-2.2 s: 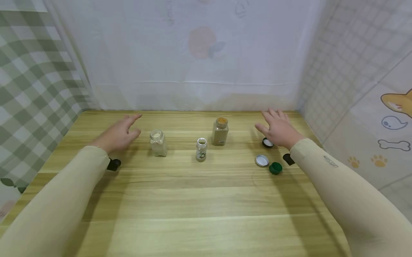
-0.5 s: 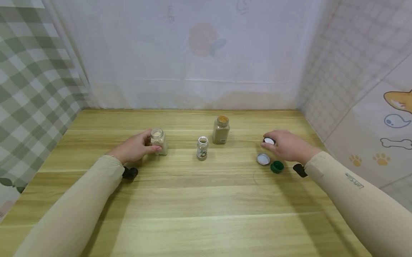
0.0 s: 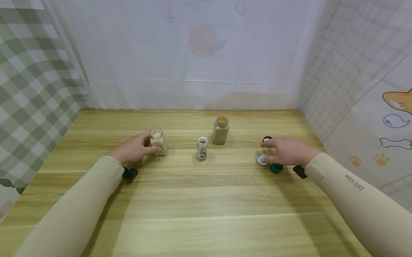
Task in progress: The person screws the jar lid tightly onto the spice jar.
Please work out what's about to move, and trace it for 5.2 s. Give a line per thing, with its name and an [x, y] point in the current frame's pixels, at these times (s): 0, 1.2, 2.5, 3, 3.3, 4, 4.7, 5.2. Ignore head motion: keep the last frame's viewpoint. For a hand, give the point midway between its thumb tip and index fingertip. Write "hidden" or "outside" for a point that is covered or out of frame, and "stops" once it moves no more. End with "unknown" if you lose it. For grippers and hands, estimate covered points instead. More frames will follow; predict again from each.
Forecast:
black jar lid with white liner: [267, 140] [267, 140] [269, 141] [269, 142] [268, 142] [265, 130] [246, 120] [221, 122]
right hand: [265, 154] [265, 161] [273, 142] [273, 142] [273, 143] [270, 134] [250, 123] [225, 124]

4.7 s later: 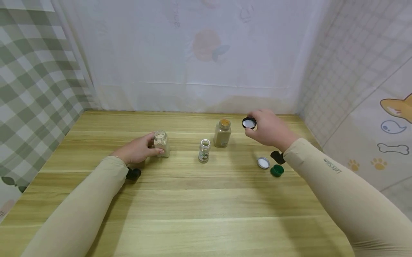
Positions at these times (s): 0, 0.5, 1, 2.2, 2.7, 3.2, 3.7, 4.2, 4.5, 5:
black jar lid with white liner: [249, 123] [225, 124] [206, 128] [176, 135] [171, 136] [170, 136] [168, 135] [165, 132] [161, 132] [158, 134]
right hand: [252, 126] [228, 127] [210, 130] [181, 137] [176, 137] [175, 138] [172, 136] [167, 137] [166, 137] [163, 138]

